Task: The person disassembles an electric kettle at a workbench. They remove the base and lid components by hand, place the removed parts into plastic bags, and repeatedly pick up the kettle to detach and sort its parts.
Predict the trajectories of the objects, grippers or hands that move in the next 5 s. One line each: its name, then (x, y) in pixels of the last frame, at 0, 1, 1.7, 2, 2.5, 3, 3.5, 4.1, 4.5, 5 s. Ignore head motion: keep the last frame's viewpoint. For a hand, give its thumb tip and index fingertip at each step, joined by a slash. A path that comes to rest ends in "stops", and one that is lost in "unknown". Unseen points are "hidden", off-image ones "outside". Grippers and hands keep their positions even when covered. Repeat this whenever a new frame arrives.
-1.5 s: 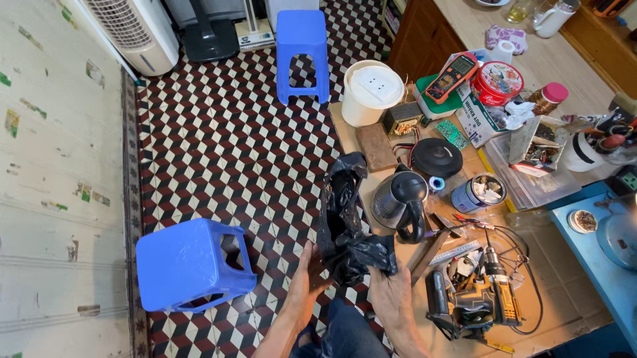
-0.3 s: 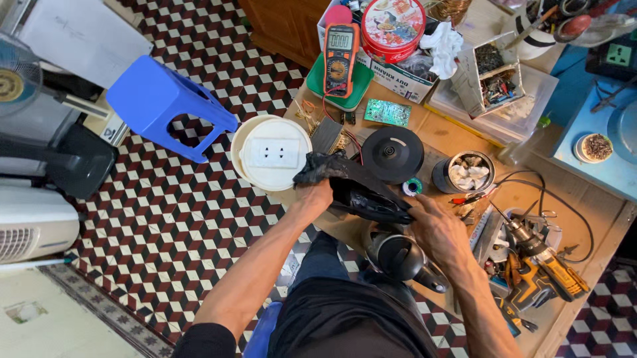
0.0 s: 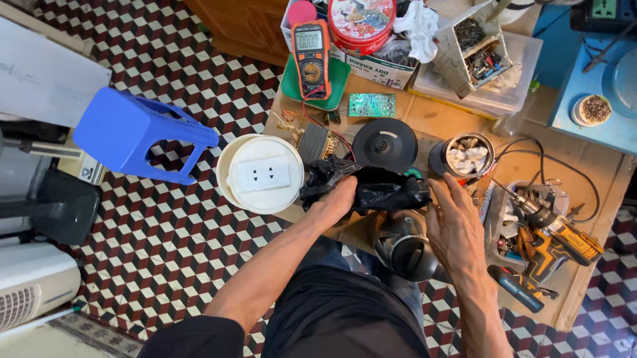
small black kettle connector: hidden hidden (365, 201) (363, 203) (366, 202) (372, 199) (369, 197) (376, 193) (377, 187) (380, 185)
left hand: (355, 185)/(353, 177) (352, 192)/(351, 185) (355, 216)/(363, 207) (357, 220)/(354, 207) (349, 204)/(346, 184) (343, 195)/(346, 177) (355, 196)/(358, 184) (363, 194)/(364, 181) (366, 191)/(365, 177) (374, 190)/(369, 173)
right hand: (432, 206)/(432, 183) (383, 216)/(388, 203) (380, 204)/(365, 198) (378, 205)/(366, 194) (381, 202)/(370, 191) (393, 193)/(372, 187) (386, 188)/(373, 186) (393, 189)/(380, 181) (393, 183)/(380, 178) (397, 184)/(385, 176)

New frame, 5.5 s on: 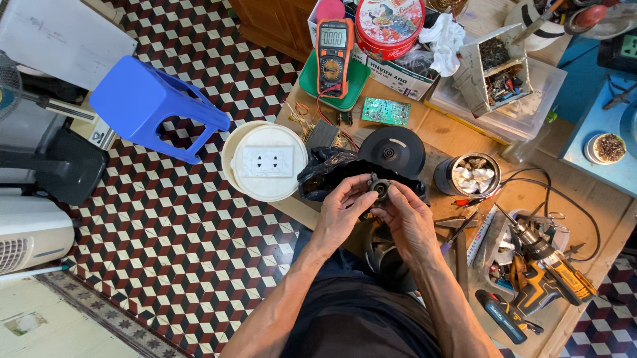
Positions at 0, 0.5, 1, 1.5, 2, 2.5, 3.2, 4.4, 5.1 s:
black plastic bag: (344, 171) (344, 171) (344, 171) (375, 200) (365, 198) stops
round black kettle power base: (391, 154) (391, 154) (391, 154) (391, 154) (403, 162) (395, 159) (391, 160) (418, 165) (417, 179)
small black kettle connector: (380, 188) (387, 183) (397, 186) (394, 162) (393, 156) (365, 154) (370, 160) (390, 163) (389, 171)
left hand: (372, 197)/(372, 179) (390, 203)/(381, 172) (403, 198)/(393, 175) (395, 175)/(394, 144) (397, 166)/(394, 142) (372, 158)/(359, 150) (369, 161)/(371, 160) (382, 170)/(389, 161) (385, 182)/(388, 163)
right hand: (396, 190)/(386, 182) (393, 185)/(383, 175) (397, 190)/(387, 180) (402, 192)/(404, 188) (409, 184)/(413, 190) (409, 173)/(420, 179) (408, 169)/(409, 179) (395, 198)/(407, 196) (419, 198)/(423, 200)

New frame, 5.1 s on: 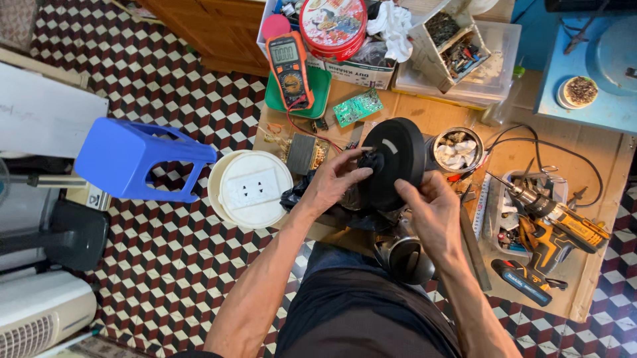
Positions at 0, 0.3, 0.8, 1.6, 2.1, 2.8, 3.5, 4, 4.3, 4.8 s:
black plastic bag: (343, 207) (343, 207) (345, 185) (352, 174) (360, 179) (361, 188) (357, 180) (357, 180) (357, 180) (357, 185)
round black kettle power base: (393, 164) (402, 134) (392, 135) stops
small black kettle connector: (368, 161) (323, 163) (323, 191) (345, 189) hidden hidden hidden hidden hidden hidden
small black kettle connector: hidden hidden hidden hidden hidden hidden (360, 183) (360, 183) (363, 183) (373, 195)
left hand: (366, 174)/(366, 154) (327, 174)/(320, 163) (333, 198)/(319, 186) (355, 194)/(343, 178) (348, 192)/(346, 176) (354, 196)/(350, 190) (363, 189)/(359, 178) (353, 182)/(358, 174) (352, 182)/(362, 174) (339, 178)/(342, 166)
right hand: (401, 181)/(406, 182) (410, 140)/(416, 141) (346, 216)/(345, 198) (372, 189)/(376, 147) (378, 206)/(378, 173) (373, 211)/(379, 198) (371, 193)/(366, 183) (372, 186)/(366, 180) (363, 191)/(367, 181) (371, 199)/(382, 192)

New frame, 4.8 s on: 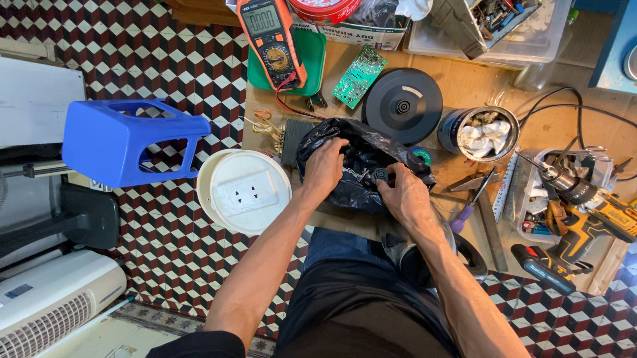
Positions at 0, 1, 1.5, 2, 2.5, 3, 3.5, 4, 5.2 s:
steel electric kettle: (418, 253) (418, 253) (418, 253) (418, 253) (418, 253) (418, 253) (416, 233) (532, 238) (519, 196)
small black kettle connector: hidden (360, 161) (377, 168) (380, 177) (396, 182) (395, 179) (390, 185) (397, 187) (447, 183)
left hand: (341, 156)/(344, 142) (364, 173)/(361, 144) (378, 181)/(377, 154) (380, 190)/(377, 160) (399, 196)/(399, 171) (377, 178)/(393, 179) (374, 182)/(391, 185) (380, 184)/(393, 180) (454, 183)/(453, 164)
right hand: (378, 181)/(390, 170) (382, 174)/(382, 157) (391, 182)/(388, 160) (393, 190)/(390, 168) (407, 198)/(405, 176) (437, 221)/(439, 199) (450, 263)/(458, 247) (580, 297)/(562, 281) (577, 260)/(545, 251)

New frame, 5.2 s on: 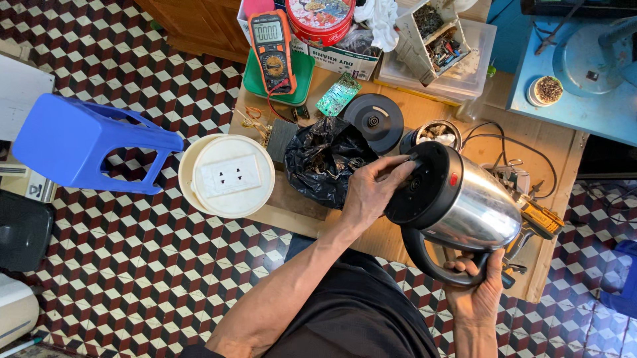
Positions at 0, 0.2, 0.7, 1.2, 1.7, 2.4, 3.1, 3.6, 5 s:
black plastic bag: (328, 161) (328, 161) (328, 161) (328, 161) (328, 161) (328, 178) (324, 187) stops
steel electric kettle: (460, 201) (463, 194) (461, 186) (465, 198) (424, 240) (388, 253) (394, 255) stops
small black kettle connector: (406, 171) (414, 174) (406, 172) (409, 182) (331, 198) hidden hidden hidden hidden
left hand: (411, 166)/(410, 158) (414, 182)/(410, 165) (407, 181)/(406, 157) (408, 197)/(405, 174) (332, 202)/(332, 186) (312, 210)/(296, 182) (304, 210)/(289, 186) (290, 188)/(279, 187) (302, 185)/(304, 177)
right hand: (505, 253)/(482, 248) (503, 248)/(482, 244) (502, 237)/(480, 233) (507, 246)/(485, 241) (448, 282)/(444, 275) (397, 305)/(417, 287) (329, 224)/(332, 214) (313, 201)/(316, 189) (327, 215)/(337, 203)

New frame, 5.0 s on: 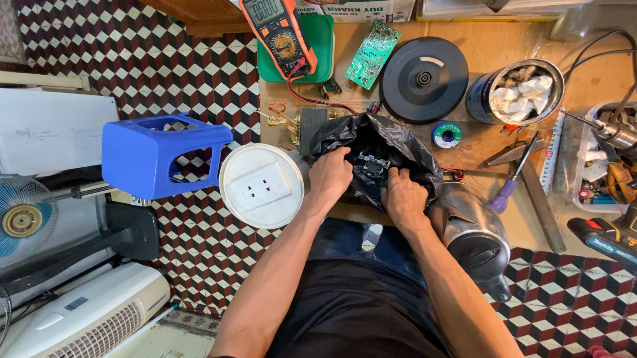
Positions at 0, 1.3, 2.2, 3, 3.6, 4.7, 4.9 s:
small black kettle connector: hidden (385, 169) (392, 172) (377, 193) (375, 192) (381, 195) (383, 194)
small black kettle connector: hidden (411, 193) (420, 198) (404, 179) stops
left hand: (347, 160)/(348, 150) (371, 174)/(378, 169) (378, 175)/(385, 167) (405, 201)/(395, 167) (403, 200)/(394, 168) (410, 201)/(400, 168) (410, 195)/(402, 159)
right hand: (382, 189)/(393, 172) (424, 180)/(407, 177) (397, 189)/(400, 172) (417, 177)/(407, 175) (415, 177)/(404, 175) (421, 178)/(408, 169) (422, 174)/(411, 169)

